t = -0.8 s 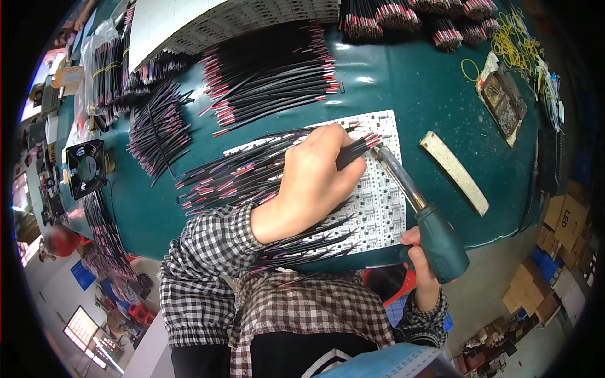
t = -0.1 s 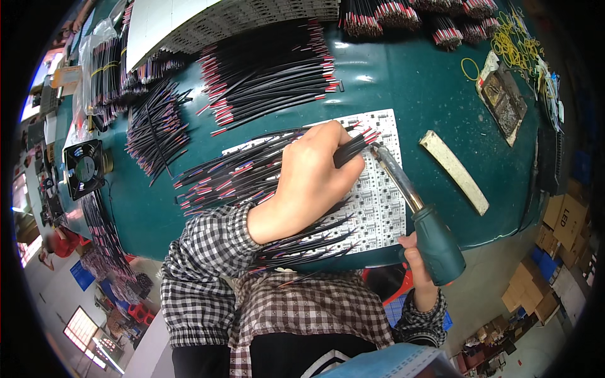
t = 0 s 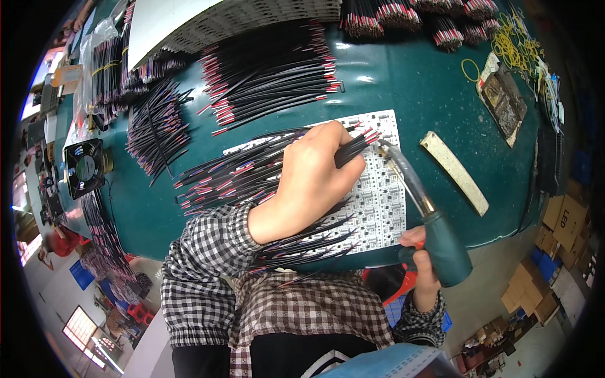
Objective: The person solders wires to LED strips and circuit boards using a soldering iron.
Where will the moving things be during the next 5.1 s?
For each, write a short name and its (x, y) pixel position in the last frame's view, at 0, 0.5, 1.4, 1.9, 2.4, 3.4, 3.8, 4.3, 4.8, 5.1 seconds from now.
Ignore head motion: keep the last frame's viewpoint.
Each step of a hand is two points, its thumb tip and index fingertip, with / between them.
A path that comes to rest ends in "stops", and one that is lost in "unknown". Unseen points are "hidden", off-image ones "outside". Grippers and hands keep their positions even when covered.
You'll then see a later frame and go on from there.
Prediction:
green soldering gun: (438, 229) (445, 210) (476, 230) (455, 247) (432, 253) (424, 252) stops
bunch of black wires with red tips: (346, 151) (344, 142) (339, 165) (344, 163) stops
left hand: (354, 153)/(342, 150) (355, 153)/(338, 143) (354, 183)/(347, 179) (350, 178)/(342, 166) (350, 172)/(337, 169) (351, 172)/(337, 171) (348, 176)/(333, 173) (352, 174)/(335, 167) stops
right hand: (405, 252)/(412, 235) (454, 229)/(427, 197) (474, 256)/(459, 216) (442, 276)/(432, 241) (411, 274)/(410, 254) (398, 272)/(402, 257) (399, 277)/(413, 249) (400, 273)/(408, 251) (399, 271)/(404, 254) (397, 271)/(402, 254)

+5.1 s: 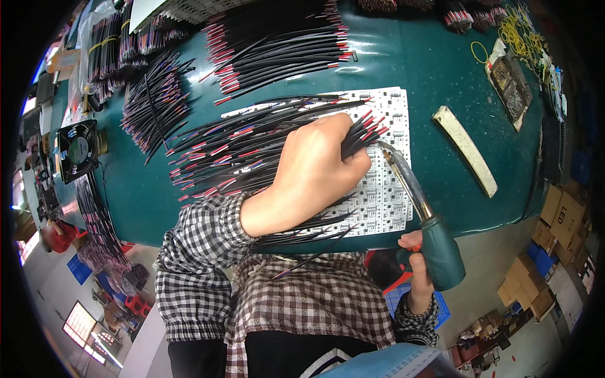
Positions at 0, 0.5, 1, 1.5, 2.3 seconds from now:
green soldering gun: (436, 232) (439, 233) (448, 229) (441, 229) (433, 229)
left hand: (358, 148)/(342, 143) (360, 150)/(345, 141) (370, 141)/(353, 133) (362, 148)/(347, 142) (363, 143)/(345, 141)
right hand: (405, 254)/(409, 237) (410, 258)/(416, 233) (428, 257)/(423, 230) (411, 254)/(421, 225) (402, 251)/(408, 236)

